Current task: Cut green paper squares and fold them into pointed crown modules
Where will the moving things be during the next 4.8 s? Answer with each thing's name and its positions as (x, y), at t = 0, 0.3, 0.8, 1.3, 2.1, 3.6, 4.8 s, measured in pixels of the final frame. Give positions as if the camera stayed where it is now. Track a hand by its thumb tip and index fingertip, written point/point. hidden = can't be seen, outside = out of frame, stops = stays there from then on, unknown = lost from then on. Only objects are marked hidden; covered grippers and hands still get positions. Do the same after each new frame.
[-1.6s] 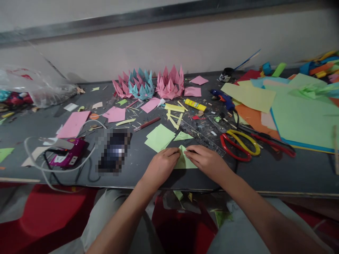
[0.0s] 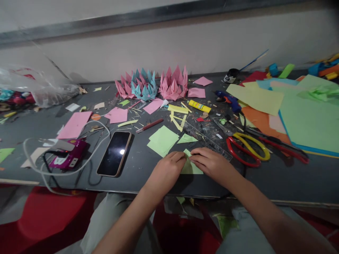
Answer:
left hand: (184, 166)/(186, 164) (186, 163)/(188, 161) (187, 163)/(189, 154) (186, 166)/(188, 158) (183, 172)/(184, 166) (187, 167)/(189, 167) (185, 179)/(190, 167)
right hand: (193, 160)/(189, 160) (193, 160)/(190, 161) (197, 165)/(199, 170) (192, 157)/(184, 149) (188, 177)/(183, 167) (195, 161)/(199, 167) (199, 164)/(204, 161)

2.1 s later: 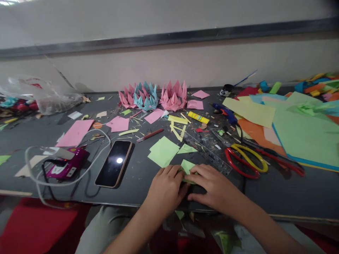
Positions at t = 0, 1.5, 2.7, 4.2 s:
left hand: (185, 184)/(185, 177) (188, 178)/(190, 178) (187, 191)/(192, 178) (191, 180)/(191, 177)
right hand: (189, 188)/(185, 178) (196, 172)/(200, 178) (200, 175)/(205, 172) (192, 168)/(191, 169)

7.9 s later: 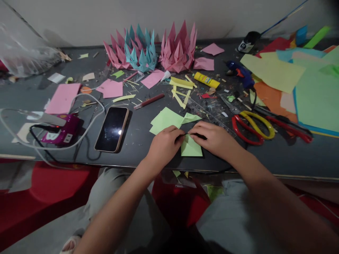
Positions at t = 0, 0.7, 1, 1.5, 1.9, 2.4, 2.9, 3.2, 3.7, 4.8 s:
light green folded paper square: (191, 146) (188, 148) (188, 148) (190, 149) (190, 147) (187, 141) (186, 134) stops
left hand: (182, 137)/(185, 137) (182, 138)/(185, 140) (182, 140)/(184, 139) (180, 144)/(183, 141) (180, 144)/(184, 140) (183, 144)/(178, 147) (186, 151)/(184, 146) (186, 153)/(186, 147) (188, 145)/(188, 146) (186, 151)/(188, 148)
right hand: (192, 135)/(188, 135) (196, 140)/(188, 138) (195, 140)/(188, 139) (195, 140)/(186, 138) (202, 135)/(193, 137) (188, 151)/(189, 146) (193, 145)/(192, 148) (196, 148)/(192, 149) (194, 142)/(196, 145) (193, 142)/(198, 143)

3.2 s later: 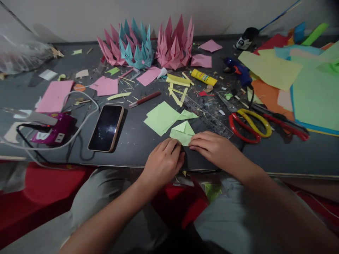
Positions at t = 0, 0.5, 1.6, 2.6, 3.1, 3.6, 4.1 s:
left hand: (182, 152)/(182, 146) (184, 144)/(185, 145) (182, 150)/(185, 147) (178, 155)/(185, 147) (178, 147)/(175, 142) (182, 150)/(182, 147) (184, 152)/(182, 150)
right hand: (192, 147)/(189, 148) (191, 141)/(193, 144) (190, 141)/(195, 142) (187, 136)/(191, 128) (194, 143)/(189, 140) (189, 149)/(187, 152) (190, 142)/(180, 140)

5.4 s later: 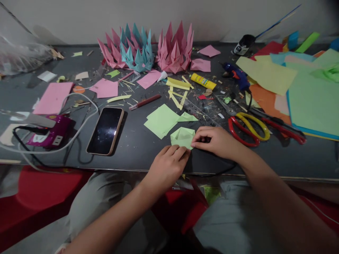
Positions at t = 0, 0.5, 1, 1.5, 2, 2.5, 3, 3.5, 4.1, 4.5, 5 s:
left hand: (186, 159)/(189, 152) (185, 159)/(188, 154) (185, 159)/(190, 150) (181, 155)/(186, 152) (183, 153)/(183, 151) (181, 152)/(182, 152) (179, 148)/(182, 150) (177, 148)/(181, 150) (172, 147)/(179, 149) (171, 147)/(178, 151) (167, 138)/(167, 137)
right hand: (191, 144)/(193, 146) (191, 144)/(193, 146) (192, 145)/(193, 144) (198, 143)/(193, 147) (193, 153)/(188, 151) (193, 160)/(187, 154) (193, 161)/(184, 153) (191, 161)/(184, 153) (190, 161)/(182, 152) stops

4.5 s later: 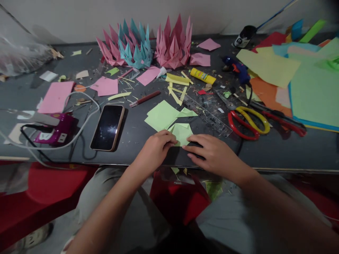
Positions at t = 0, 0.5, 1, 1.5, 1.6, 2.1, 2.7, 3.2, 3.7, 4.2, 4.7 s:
left hand: (171, 142)/(178, 146) (167, 133)/(167, 132) (168, 134)/(172, 134) (176, 135)/(180, 136) (175, 134)/(180, 133) (176, 132)/(180, 128) (177, 132)/(179, 129) (180, 145)/(181, 146) (181, 143)/(181, 143) (189, 161)/(187, 146) (186, 159)/(186, 150)
right hand: (191, 154)/(183, 148) (189, 153)/(183, 148) (185, 131)/(186, 128) (186, 131)/(185, 132) (186, 130)/(183, 131) (185, 133)/(182, 131) (194, 137)/(189, 138) (192, 144)/(187, 130) (192, 144)/(189, 144) stops

